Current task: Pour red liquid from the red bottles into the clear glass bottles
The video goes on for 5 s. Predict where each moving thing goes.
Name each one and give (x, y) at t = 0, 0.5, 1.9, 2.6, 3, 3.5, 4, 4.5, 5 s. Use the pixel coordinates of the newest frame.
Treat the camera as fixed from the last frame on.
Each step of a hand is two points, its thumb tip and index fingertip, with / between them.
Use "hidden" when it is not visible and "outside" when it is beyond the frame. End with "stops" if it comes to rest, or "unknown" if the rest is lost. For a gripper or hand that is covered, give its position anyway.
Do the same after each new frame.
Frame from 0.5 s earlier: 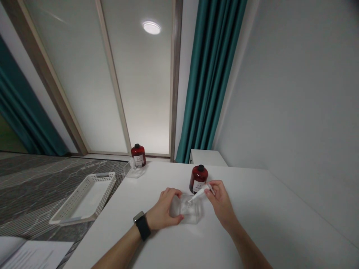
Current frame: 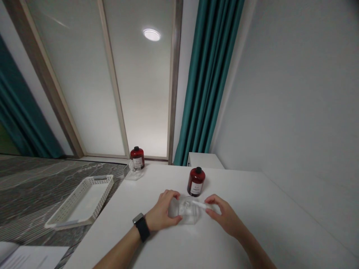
clear glass bottle: (186, 210) (188, 209) (192, 208) (190, 208) (190, 208) (190, 208) (194, 209) (195, 208) (197, 203)
red bottle with white label: (196, 183) (196, 183) (196, 183) (196, 183) (196, 183) (196, 183) (196, 183) (195, 181) (173, 186)
white pump dispenser top: (207, 207) (226, 195) (224, 198) stops
black bottle cap: (199, 170) (199, 170) (199, 170) (199, 170) (199, 170) (199, 170) (199, 170) (196, 169) (173, 172)
left hand: (178, 219)/(180, 200) (177, 216)/(181, 200) (180, 216)/(183, 200) (180, 217)/(183, 199) (181, 218)/(183, 199) (181, 214)/(183, 196) (190, 182)/(190, 171) (197, 184)/(197, 168) (175, 186)/(176, 170)
right hand: (207, 208)/(206, 204) (227, 193)/(227, 195) (224, 203)/(221, 194) (221, 198)/(219, 190) (209, 185)/(206, 179) (197, 221)/(193, 193) (196, 220)/(193, 197) (197, 220)/(193, 198) (198, 211)/(196, 193)

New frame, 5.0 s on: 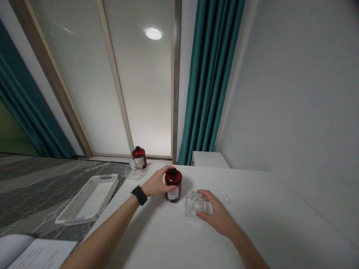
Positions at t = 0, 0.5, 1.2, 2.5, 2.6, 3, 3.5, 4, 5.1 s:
clear glass bottle: (196, 205) (197, 197) (188, 206) stops
red bottle with white label: (173, 186) (171, 194) (171, 195) (171, 197) stops
black bottle cap: (173, 172) (171, 180) (172, 180) (172, 183) stops
left hand: (175, 187)/(176, 170) (172, 197)/(172, 175) (163, 185)/(163, 176) (173, 184)/(176, 182) (174, 185)/(175, 184) (169, 182)/(172, 180) (165, 190)/(168, 176) (169, 198)/(168, 182) (166, 196)/(161, 176)
right hand: (199, 212)/(197, 193) (199, 201)/(200, 183) (203, 195)/(200, 186) (172, 200)/(181, 173) (172, 201)/(181, 173) (171, 203)/(179, 175) (173, 201)/(178, 178) (171, 187)/(172, 169) (172, 188)/(168, 169)

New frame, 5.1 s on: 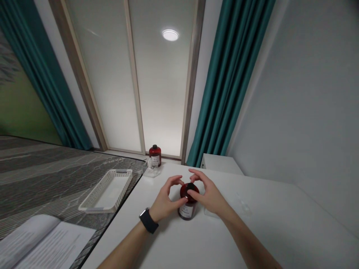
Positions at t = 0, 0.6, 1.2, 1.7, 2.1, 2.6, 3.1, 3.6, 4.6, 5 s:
black bottle cap: (191, 187) (190, 187) (191, 186) (191, 186) (191, 186) (191, 186) (191, 186) (191, 184) (238, 197) (241, 199)
left hand: (186, 198)/(181, 177) (186, 198)/(180, 174) (185, 199)/(184, 182) (185, 198)/(184, 183) (185, 198)/(185, 183) (185, 198)/(182, 180) (185, 198)/(182, 179) (185, 198)/(183, 180) (185, 195)/(185, 183) (185, 194)/(185, 184)
right hand: (192, 190)/(189, 171) (194, 191)/(188, 173) (193, 191)/(188, 174) (195, 192)/(188, 172) (194, 192)/(188, 174) (196, 190)/(190, 184) (193, 191)/(190, 188) (194, 189)/(194, 188) (240, 201)/(235, 191) (243, 203)/(239, 199)

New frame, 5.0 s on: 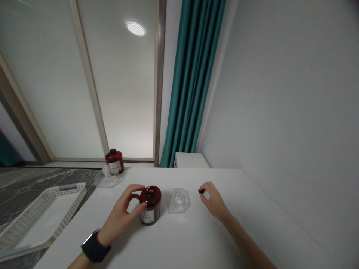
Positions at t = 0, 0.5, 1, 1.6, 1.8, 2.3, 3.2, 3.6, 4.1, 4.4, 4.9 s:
clear glass bottle: (178, 201) (178, 201) (178, 201) (178, 201) (178, 201) (178, 201) (177, 200) (168, 202) (151, 201) stops
red bottle with white label: (150, 206) (150, 205) (150, 206) (149, 207) (149, 207) (150, 213) (188, 226) (189, 221) (181, 207) (176, 203) (174, 202)
left hand: (143, 200)/(144, 189) (143, 201)/(145, 189) (143, 201)/(145, 190) (138, 197)/(141, 189) (136, 195)/(139, 194) (138, 194)/(140, 195) (176, 212)/(178, 186) (166, 208)/(169, 189) (149, 206)/(149, 183) (149, 208)/(151, 190) (148, 209)/(149, 188)
right hand: (203, 194)/(199, 192) (197, 190)/(196, 192) (198, 191)/(194, 187) (180, 192)/(178, 180) (158, 209)/(160, 183) (151, 217)/(155, 185) (197, 233)/(195, 195) (196, 225)/(197, 188) (188, 206)/(193, 179) (176, 211)/(194, 180) (169, 207)/(179, 185)

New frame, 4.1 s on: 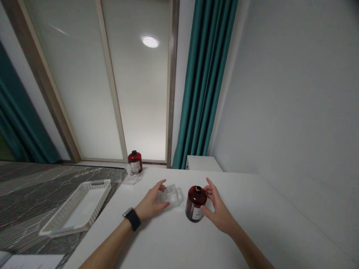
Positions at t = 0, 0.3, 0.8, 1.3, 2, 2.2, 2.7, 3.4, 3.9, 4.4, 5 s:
clear glass bottle: (170, 197) (170, 198) (169, 198) (169, 199) (169, 200) (169, 201) (167, 203) (167, 207) (169, 208) stops
red bottle with white label: (196, 205) (191, 201) (189, 200) (190, 202) (191, 202) (191, 202) (196, 204) (196, 208) (197, 208) (198, 211) (199, 212)
left hand: (167, 203)/(166, 181) (167, 204)/(167, 188) (165, 205)/(166, 186) (165, 205)/(166, 187) (166, 207)/(168, 189) (167, 210)/(168, 190) (166, 212)/(170, 190) (171, 219)/(174, 195) (170, 222)/(173, 196) (173, 223)/(174, 197) (174, 223)/(177, 195)
right hand: (203, 205)/(207, 180) (192, 208)/(207, 181) (185, 204)/(194, 185) (189, 206)/(195, 186) (189, 208)/(197, 188) (190, 207)/(197, 188) (196, 210)/(197, 189) (199, 219)/(192, 195) (197, 216)/(196, 196) (200, 222)/(192, 199) (203, 224)/(191, 202)

